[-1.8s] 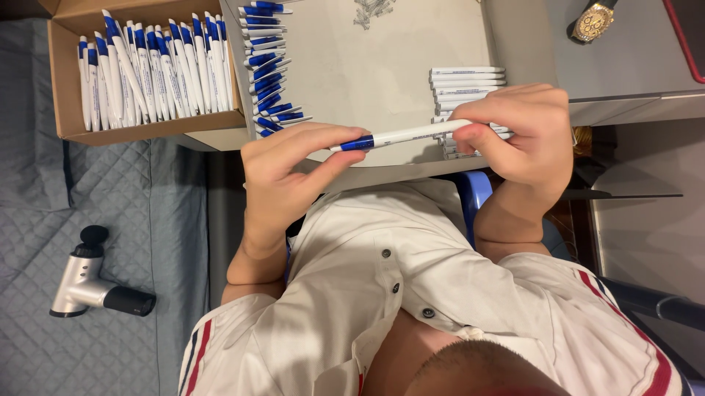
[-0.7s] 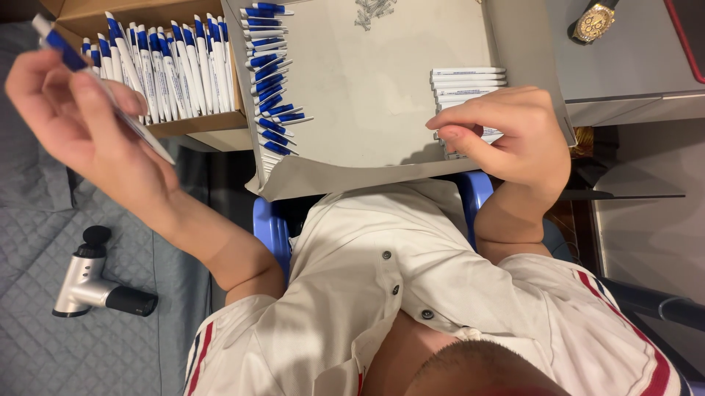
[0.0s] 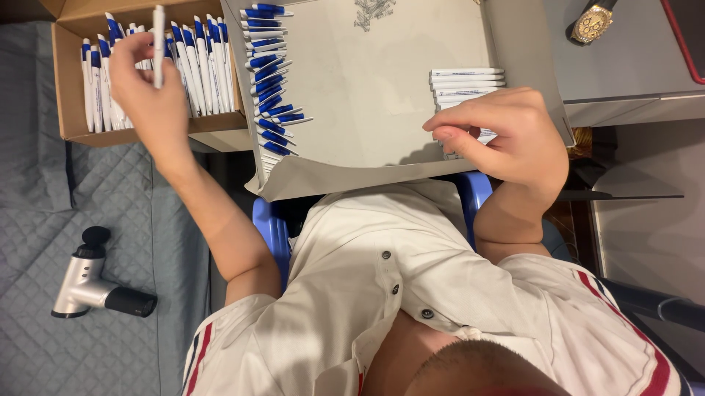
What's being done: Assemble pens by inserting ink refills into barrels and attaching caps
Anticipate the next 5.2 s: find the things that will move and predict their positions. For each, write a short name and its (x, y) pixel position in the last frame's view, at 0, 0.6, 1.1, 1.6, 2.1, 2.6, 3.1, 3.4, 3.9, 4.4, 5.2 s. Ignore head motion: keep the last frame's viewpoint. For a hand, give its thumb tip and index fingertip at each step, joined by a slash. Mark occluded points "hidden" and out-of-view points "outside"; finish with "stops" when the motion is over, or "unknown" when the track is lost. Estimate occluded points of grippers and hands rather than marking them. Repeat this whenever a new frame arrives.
white pen with blue grip: (159, 47) (202, 61) (213, 61) stops
left hand: (163, 65)/(155, 39) (197, 67)/(189, 55) (201, 56)/(195, 46) (205, 70)/(239, 59) (334, 130)/(335, 129) (343, 177)/(339, 164) (339, 170)/(333, 162) (316, 153)/(323, 165) (317, 157)/(322, 167) (331, 162)/(328, 175) (396, 103)/(402, 103)
right hand: (442, 122)/(434, 133) (439, 126)/(434, 138) (440, 128)/(437, 138) (478, 126)/(478, 125) (467, 84)/(471, 91) (466, 90)/(470, 96) (463, 85)/(463, 90) (454, 87)/(455, 92) (452, 90)/(453, 97) stops

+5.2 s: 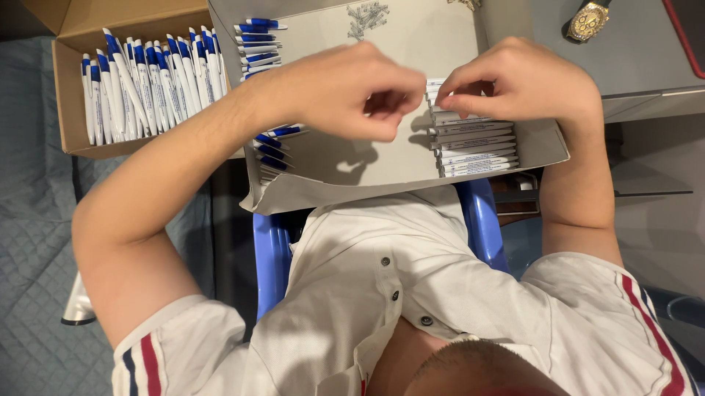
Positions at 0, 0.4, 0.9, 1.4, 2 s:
left hand: (386, 117)/(391, 117) (410, 78)/(407, 76) (351, 50)/(353, 38) (349, 61)/(342, 47) (348, 46)/(345, 41)

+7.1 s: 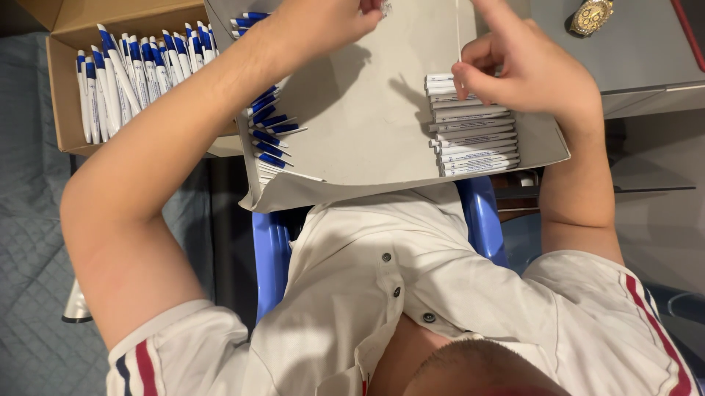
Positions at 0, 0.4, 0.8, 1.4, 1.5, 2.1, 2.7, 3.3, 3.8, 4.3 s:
thin white ink refill: (458, 42) (463, 25) (463, 26) (463, 27) (465, 24) (461, 27) (459, 38) stops
left hand: (370, 13)/(368, 20) (420, 64)/(427, 58) (448, 71)/(444, 61) (443, 69)/(445, 56) (449, 70)/(445, 60) (440, 67)/(439, 63) unknown
right hand: (462, 72)/outside (449, 75)/(442, 72) (447, 75)/(453, 84) (449, 72)/(450, 81) (449, 71)/(453, 85) (451, 70)/(453, 86) (450, 78)/(451, 89) stops

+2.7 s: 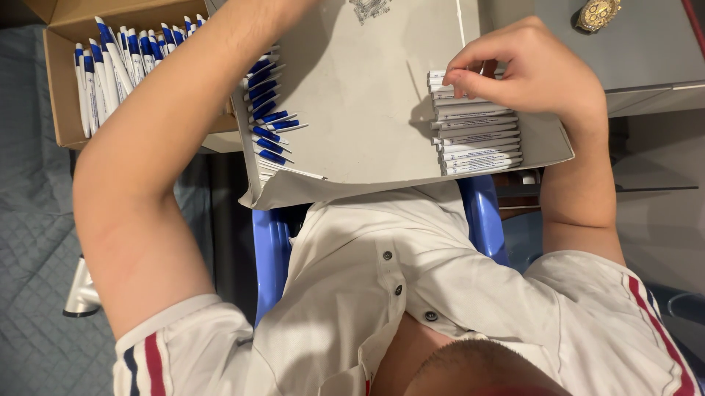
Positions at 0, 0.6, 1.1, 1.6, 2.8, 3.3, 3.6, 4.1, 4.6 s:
thin white ink refill: (462, 33) (459, 33) (457, 31) (457, 32) (458, 34) (462, 34) (466, 31) (489, 20) (467, 44)
right hand: (452, 75)/(453, 85) (450, 76)/(450, 84) (449, 79)/(451, 87) (450, 77)/(449, 86) (450, 80)/(451, 89) (451, 79)/(449, 86) (454, 73)/(448, 81) (465, 58)/(460, 69) (443, 99)/(443, 110)

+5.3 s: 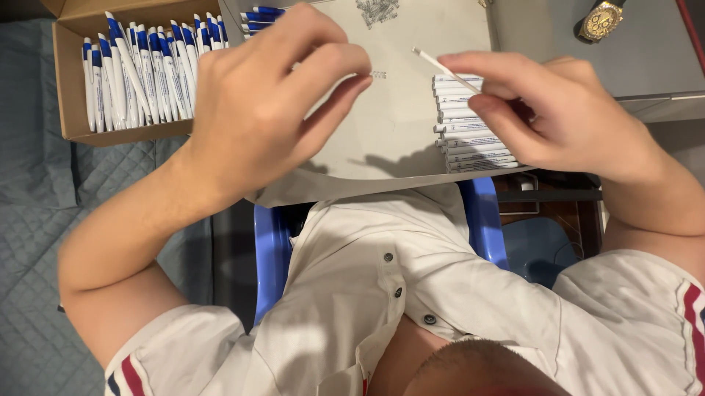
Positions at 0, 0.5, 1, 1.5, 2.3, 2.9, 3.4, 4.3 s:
thin white ink refill: (460, 80) (449, 92) (449, 101) (440, 106) (440, 105) (432, 129) (400, 145) (377, 148)
small metal spring: (377, 75) (384, 86) (385, 85) (398, 97) (399, 100) hidden hidden (388, 149)
left hand: (360, 59)/(357, 64) (363, 65)/(363, 73) (360, 60)/(363, 71) (377, 75)/(376, 87) (381, 85)/(380, 90) (413, 134)/(423, 138) (408, 141)/(409, 146) (378, 142)/(363, 143)
right hand: (485, 97)/(452, 64) (483, 95)/(442, 83) (476, 101)/(444, 91) (465, 104)/(431, 98) (468, 104)/(433, 98) (442, 129)/(440, 130) (435, 98)/(422, 82) (461, 61)/(458, 69)

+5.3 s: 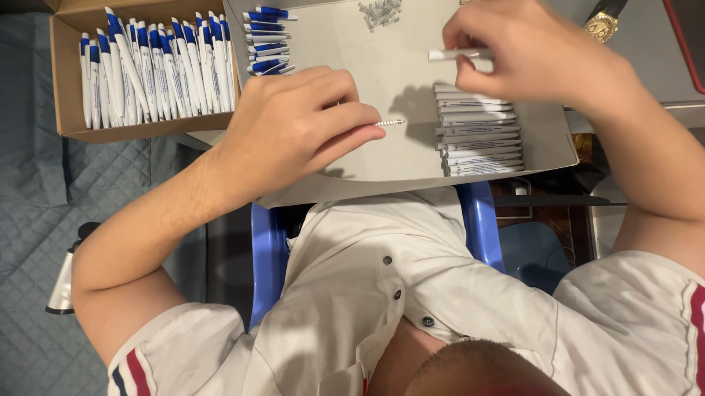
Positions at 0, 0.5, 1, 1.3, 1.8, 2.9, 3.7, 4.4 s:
thin white ink refill: (377, 124) (387, 120) (395, 128) (397, 132) hidden (395, 137) hidden hidden
small metal spring: (389, 123) (396, 118) (402, 128) (403, 132) hidden (406, 137) hidden hidden
white pen barrel: (467, 54) (425, 126) (420, 129) (421, 134) (429, 138) (425, 135) (419, 136) (415, 138)
left hand: (383, 122)/(366, 119) (391, 115)/(368, 114) (397, 116)/(364, 124) (398, 117)/(364, 129) (387, 112)/(415, 118) (410, 150)/(406, 104) (478, 216)/(489, 140) (285, 287)/(274, 289)
right hand: (471, 66)/(458, 51) (432, 129)/(405, 116) (426, 133)/(401, 118) (427, 137)/(403, 124) (417, 154)/(414, 148) (418, 147)/(402, 136) (426, 152)/(427, 144) (411, 153)/(398, 147)

